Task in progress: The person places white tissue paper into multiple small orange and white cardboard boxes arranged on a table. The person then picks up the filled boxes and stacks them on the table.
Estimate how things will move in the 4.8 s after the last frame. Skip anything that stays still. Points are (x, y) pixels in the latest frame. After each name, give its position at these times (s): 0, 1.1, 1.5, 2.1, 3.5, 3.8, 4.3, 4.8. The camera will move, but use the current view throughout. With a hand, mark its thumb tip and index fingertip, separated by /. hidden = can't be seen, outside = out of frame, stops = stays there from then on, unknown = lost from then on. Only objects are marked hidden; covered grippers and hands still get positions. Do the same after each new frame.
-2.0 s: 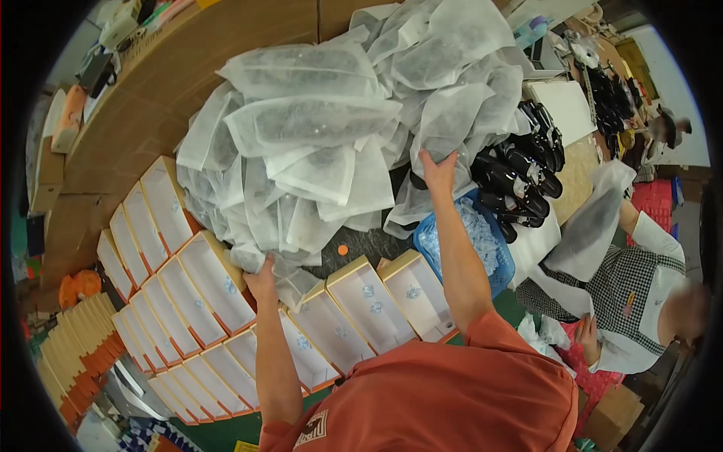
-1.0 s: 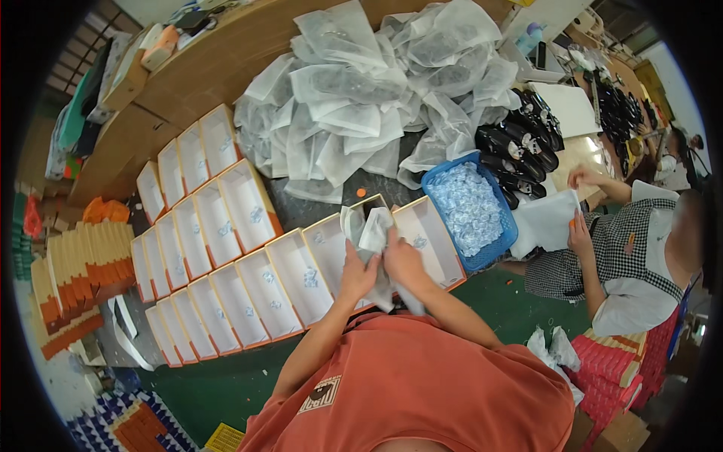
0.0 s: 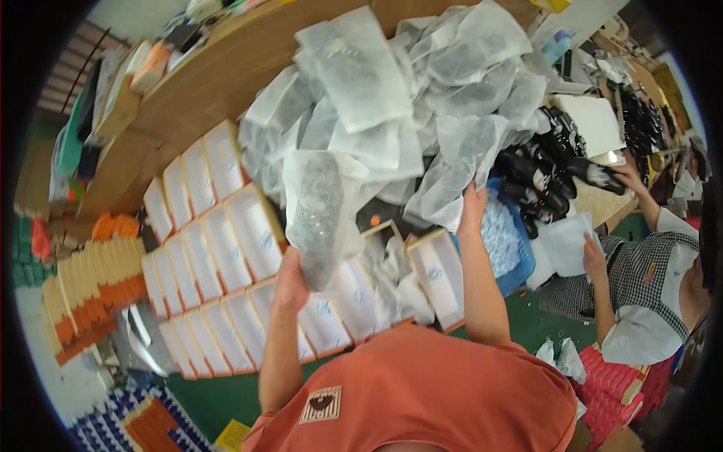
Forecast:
shoe in white translucent bag: (319, 215) (340, 293) stops
shoe in white translucent bag: (454, 172) (358, 286) stops
shoe in white translucent bag: hidden (315, 191) (318, 211) (421, 301) hidden hidden (436, 281) (436, 281)
shoe in white translucent bag: hidden (432, 170) (431, 190) (471, 290) hidden hidden (451, 272) (451, 272)
shoe in white translucent bag: hidden hidden hidden hidden (340, 320) (334, 304) (315, 319) (315, 319)
shoe in white translucent bag: hidden hidden hidden hidden (414, 229) (330, 286) (328, 312) (328, 312)
shoe in white translucent bag: hidden hidden hidden hidden hidden hidden (369, 141) (369, 158)
shoe in white translucent bag: hidden hidden hidden hidden hidden hidden (458, 165) (441, 178)
left hand: (296, 240)/(311, 225) (337, 175)/(309, 165) (315, 216)/(313, 213) (425, 304)/(426, 291) (307, 314)/(312, 305) (332, 309)/(309, 299) (302, 276)/(294, 266) (367, 117)/(355, 119)
right hand: (463, 181)/(466, 169) (420, 182)/(453, 154) (418, 185)/(445, 173) (474, 283)/(474, 266) (406, 251)/(393, 241) (326, 331)/(320, 314) (471, 136)/(490, 137) (430, 177)/(432, 177)

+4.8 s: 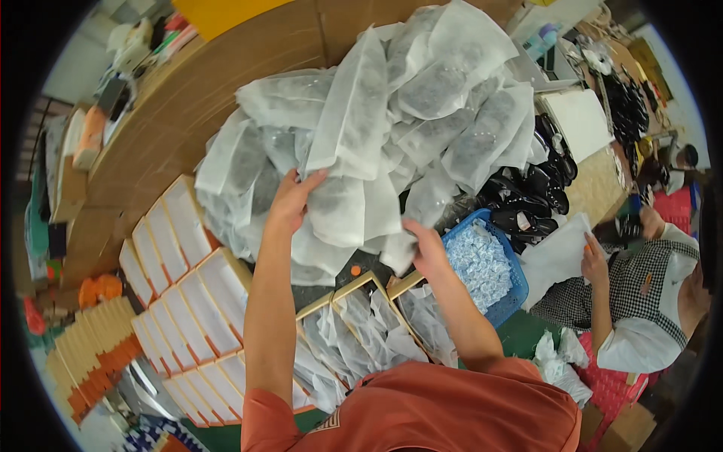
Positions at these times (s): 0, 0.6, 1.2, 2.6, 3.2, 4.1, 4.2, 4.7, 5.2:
shoe in white translucent bag: (336, 203) (280, 400) (257, 383) stops
shoe in white translucent bag: (418, 217) (310, 341) hidden hidden hidden hidden hidden hidden hidden
shoe in white translucent bag: hidden hidden hidden (263, 396) (245, 384) stops
shoe in white translucent bag: hidden hidden (480, 141) (270, 381) (253, 379) (253, 379) hidden hidden hidden
shoe in white translucent bag: hidden hidden hidden hidden (305, 249) (251, 341) (249, 325) (227, 292) (227, 292)
shoe in white translucent bag: hidden hidden hidden hidden (502, 107) (341, 278) (290, 290) hidden hidden
shoe in white translucent bag: hidden hidden (266, 128) (266, 128) (266, 128) (266, 128) (266, 128) (266, 128) (264, 160)
shoe in white translucent bag: hidden hidden hidden hidden hidden hidden hidden (467, 162) (414, 258)
left hand: (325, 166)/(313, 162) (269, 403)/(267, 390) (277, 336)/(260, 325) (253, 384)/(244, 378) (280, 289)/(272, 284) (236, 355)/(254, 342) (230, 329)/(227, 323) (240, 267)/(225, 256) (267, 193)/(261, 178)
right hand: (406, 221)/(407, 214) (329, 351)/(320, 335) (471, 164)/(468, 166) (265, 387)/(262, 370) (491, 120)/(505, 127) (334, 310)/(326, 293) (271, 311)/(268, 291) (474, 194)/(495, 182) (410, 254)/(404, 244)

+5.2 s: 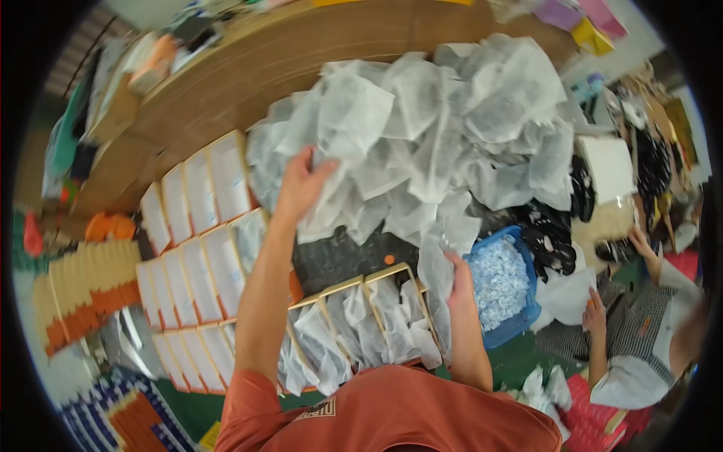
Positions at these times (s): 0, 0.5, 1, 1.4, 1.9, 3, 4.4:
shoe in white translucent bag: (345, 130) (260, 341) (222, 272) stops
shoe in white translucent bag: (445, 260) (294, 282) (233, 267) stops
shoe in white translucent bag: hidden hidden hidden (331, 151) (310, 373) (221, 365) hidden
shoe in white translucent bag: hidden hidden (515, 97) (519, 102) (430, 254) (232, 363) hidden
shoe in white translucent bag: hidden hidden hidden hidden hidden (526, 183) (284, 338)
left hand: (335, 163)/(328, 148) (241, 334)/(253, 326) (244, 273)/(231, 264) (334, 182)/(324, 161) (283, 353)/(310, 338) (256, 295)/(248, 285) (222, 378)/(231, 367)
right hand: (447, 254)/(441, 244) (299, 300)/(298, 286) (435, 241)/(435, 236) (499, 131)/(507, 125) (422, 295)/(415, 273) (489, 206)/(490, 212) (295, 325)/(289, 316)

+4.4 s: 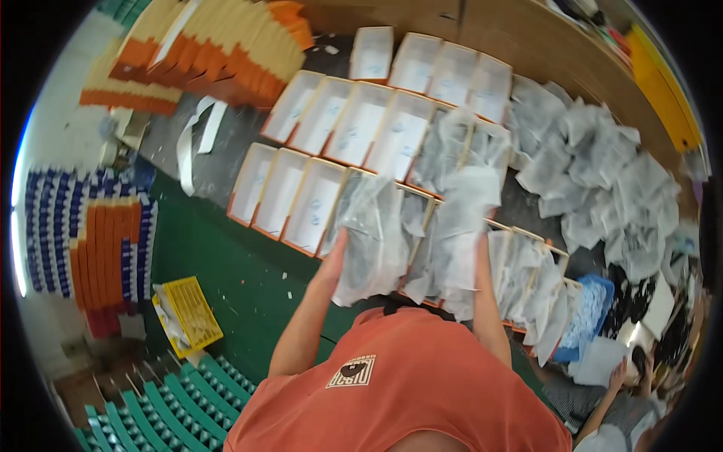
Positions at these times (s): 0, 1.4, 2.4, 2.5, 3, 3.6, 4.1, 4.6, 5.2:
shoe in white translucent bag: (368, 240) (308, 201) (308, 201) (308, 201) (308, 201) (308, 201) (308, 201) (308, 201) hidden
shoe in white translucent bag: (461, 237) (319, 210) (319, 210) (319, 210) (319, 210) (319, 210) (319, 210) hidden hidden
shoe in white translucent bag: hidden (534, 186) (349, 130) (346, 119) stops
shoe in white translucent bag: hidden (609, 273) (366, 110) (358, 123) stops
shoe in white translucent bag: hidden hidden hidden hidden hidden (555, 208) (484, 247) (396, 130) (396, 130)
shoe in white translucent bag: hidden hidden hidden hidden (624, 241) (609, 245) (546, 263) (411, 133) (411, 133)
left hand: (345, 235)/(343, 233) (512, 179)/(505, 174) (345, 132)/(335, 125) (347, 145)/(339, 132) (469, 184)/(467, 170) (553, 208)/(544, 199) (462, 224)/(474, 234) (390, 160)/(392, 141) (509, 141)/(505, 131)
right hand: (463, 234)/(457, 224) (619, 257)/(607, 271) (367, 125)/(381, 118) (347, 161)/(351, 135) (609, 259)/(608, 263) (597, 258)/(598, 252) (552, 259)/(550, 250) (377, 158)/(384, 135) (634, 261)/(631, 274)

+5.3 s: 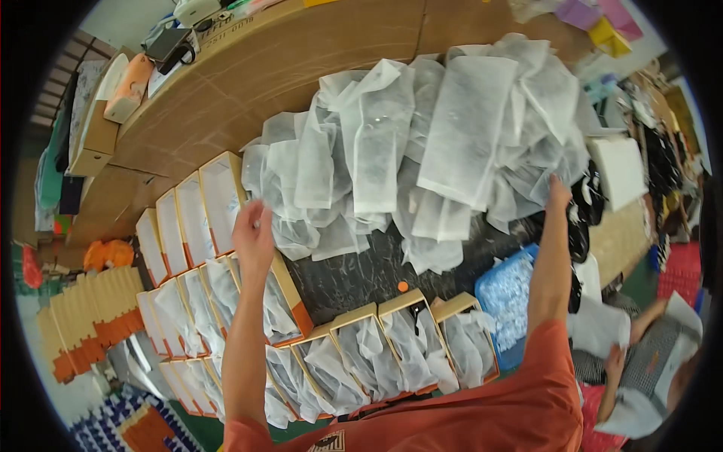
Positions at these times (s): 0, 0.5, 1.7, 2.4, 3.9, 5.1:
shoe in white translucent bag: (377, 138) (357, 205) (201, 390) hidden hidden hidden
shoe in white translucent bag: (531, 181) (478, 240) (215, 385) hidden hidden hidden
shoe in white translucent bag: hidden hidden hidden (349, 189) (169, 323) hidden
shoe in white translucent bag: hidden hidden hidden (523, 172) (165, 328) (165, 328)
left hand: (265, 216)/(257, 206) (349, 209)/(350, 207) (200, 387)/(194, 387) (356, 175)/(337, 177) (179, 337)/(170, 332) (272, 343)/(282, 324)
right hand: (542, 169)/(547, 178) (497, 268)/(490, 255) (334, 374)/(328, 360) (518, 187)/(528, 173) (261, 354)/(262, 334) (503, 208)/(502, 207)

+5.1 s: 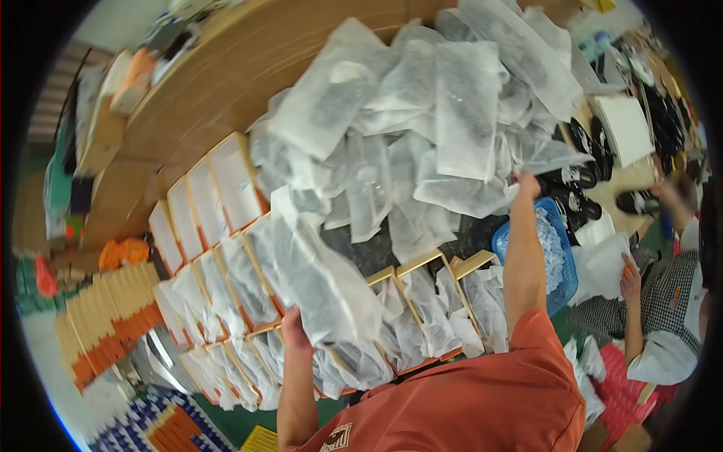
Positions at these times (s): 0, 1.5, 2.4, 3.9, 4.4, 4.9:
shoe in white translucent bag: (320, 277) (216, 193) (224, 189) stops
shoe in white translucent bag: (540, 158) (233, 188) (238, 182) stops
shoe in white translucent bag: hidden hidden (320, 301) (234, 316) (203, 201) (203, 201)
shoe in white translucent bag: hidden hidden hidden (334, 316) (219, 194) (219, 194)
left hand: (296, 305)/(306, 287) (223, 196)/(215, 182) (307, 310)/(314, 298) (226, 335)/(239, 323) (226, 219)/(220, 201) (263, 300)/(246, 285)
right hand: (521, 170)/(520, 169) (231, 182)/(239, 171) (471, 202)/(476, 193) (310, 329)/(313, 312) (195, 269)/(190, 243) (354, 327)/(360, 301)

